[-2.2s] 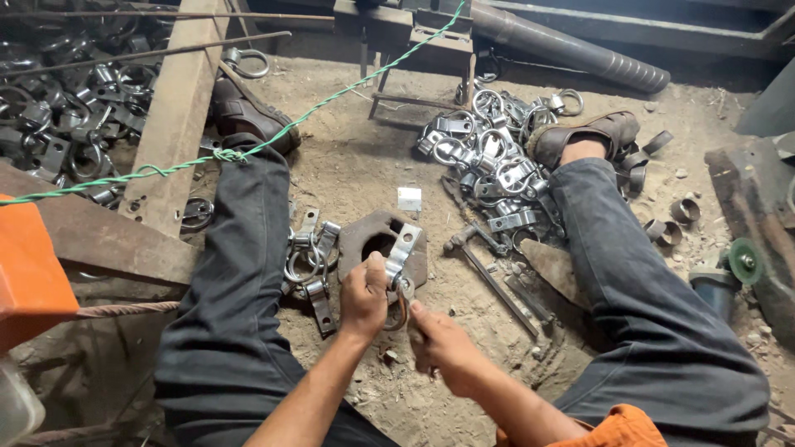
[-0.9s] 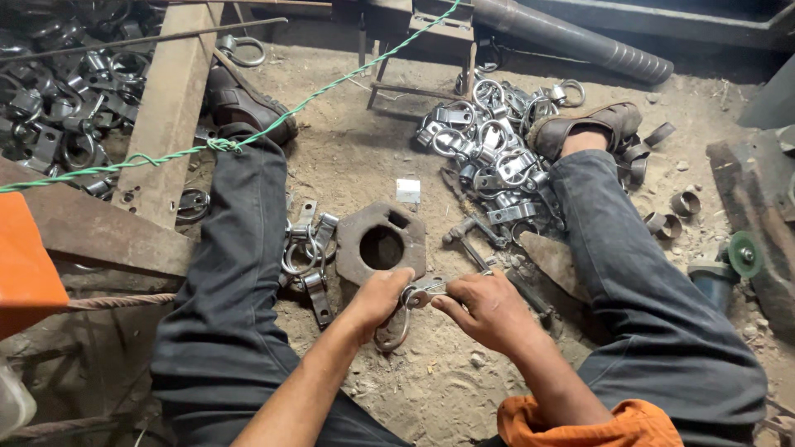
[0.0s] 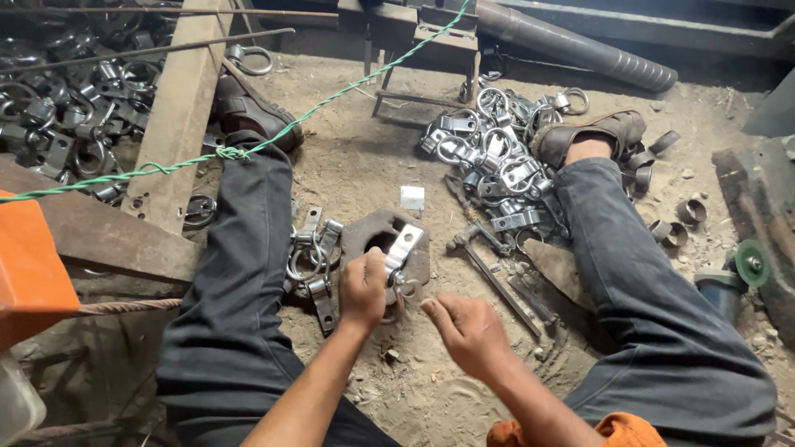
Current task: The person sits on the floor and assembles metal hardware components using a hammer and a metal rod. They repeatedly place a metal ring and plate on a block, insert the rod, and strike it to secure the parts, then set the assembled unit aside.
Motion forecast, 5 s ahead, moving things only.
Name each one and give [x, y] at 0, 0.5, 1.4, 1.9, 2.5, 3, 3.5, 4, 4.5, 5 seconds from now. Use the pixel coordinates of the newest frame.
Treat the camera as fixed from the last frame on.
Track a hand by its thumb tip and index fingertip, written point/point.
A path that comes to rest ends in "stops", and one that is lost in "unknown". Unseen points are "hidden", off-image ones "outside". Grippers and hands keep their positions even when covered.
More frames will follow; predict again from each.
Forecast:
steel ring and plate assembly: [395, 267] [407, 308] [394, 271] [402, 303] [401, 271] [399, 271] [401, 284] [398, 267] [402, 301] [399, 276]
small steel wrench: [420, 298] [436, 306] [420, 297] [430, 299] [408, 308] [421, 294] [418, 299] [409, 305] [432, 296] [413, 301]
left hand: [371, 250]/[383, 278] [407, 276]/[406, 297] [372, 251]/[385, 279] [398, 273]/[405, 303] [379, 256]/[389, 284] [381, 251]/[392, 281] [385, 259]/[398, 284] [376, 260]/[387, 282] [404, 267]/[411, 292] [380, 255]/[391, 284]
right hand: [427, 300]/[446, 329] [433, 310]/[458, 316] [428, 299]/[452, 326] [431, 306]/[459, 319] [417, 308]/[427, 349] [431, 297]/[454, 319] [422, 302]/[445, 326] [418, 310]/[424, 352] [429, 303]/[458, 312] [415, 300]/[428, 334]

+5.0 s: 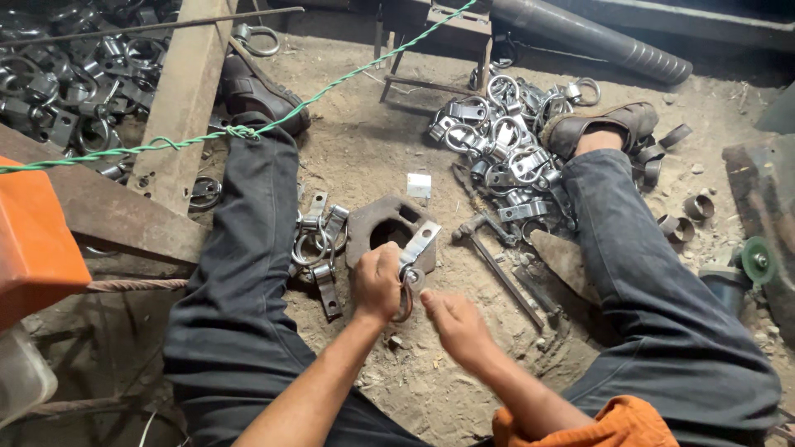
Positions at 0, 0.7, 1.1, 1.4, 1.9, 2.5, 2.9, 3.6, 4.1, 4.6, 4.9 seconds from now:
steel ring and plate assembly: [409, 264] [410, 270] [411, 279] [412, 267] [409, 257] [413, 266] [413, 259] [410, 255] [415, 251] [422, 261] [429, 261]
small steel wrench: [422, 291] [438, 285] [432, 290] [425, 294] [432, 289] [425, 292] [414, 302] [426, 286] [427, 286] [454, 275] [464, 259]
left hand: [390, 243]/[399, 273] [393, 245]/[399, 273] [403, 255]/[408, 280] [392, 245]/[399, 276] [384, 242]/[393, 269] [391, 245]/[403, 270] [392, 252]/[398, 271] [384, 245]/[399, 269] [396, 246]/[403, 265] [416, 243]/[427, 253] [431, 263]/[435, 251]
right hand: [424, 290]/[436, 324] [435, 289]/[466, 309] [432, 293]/[458, 314] [426, 295]/[438, 330] [437, 291]/[452, 324] [427, 294]/[443, 325] [425, 305]/[427, 348] [427, 287]/[434, 319] [432, 289]/[438, 323] [442, 280]/[437, 289] [454, 270]/[444, 287]

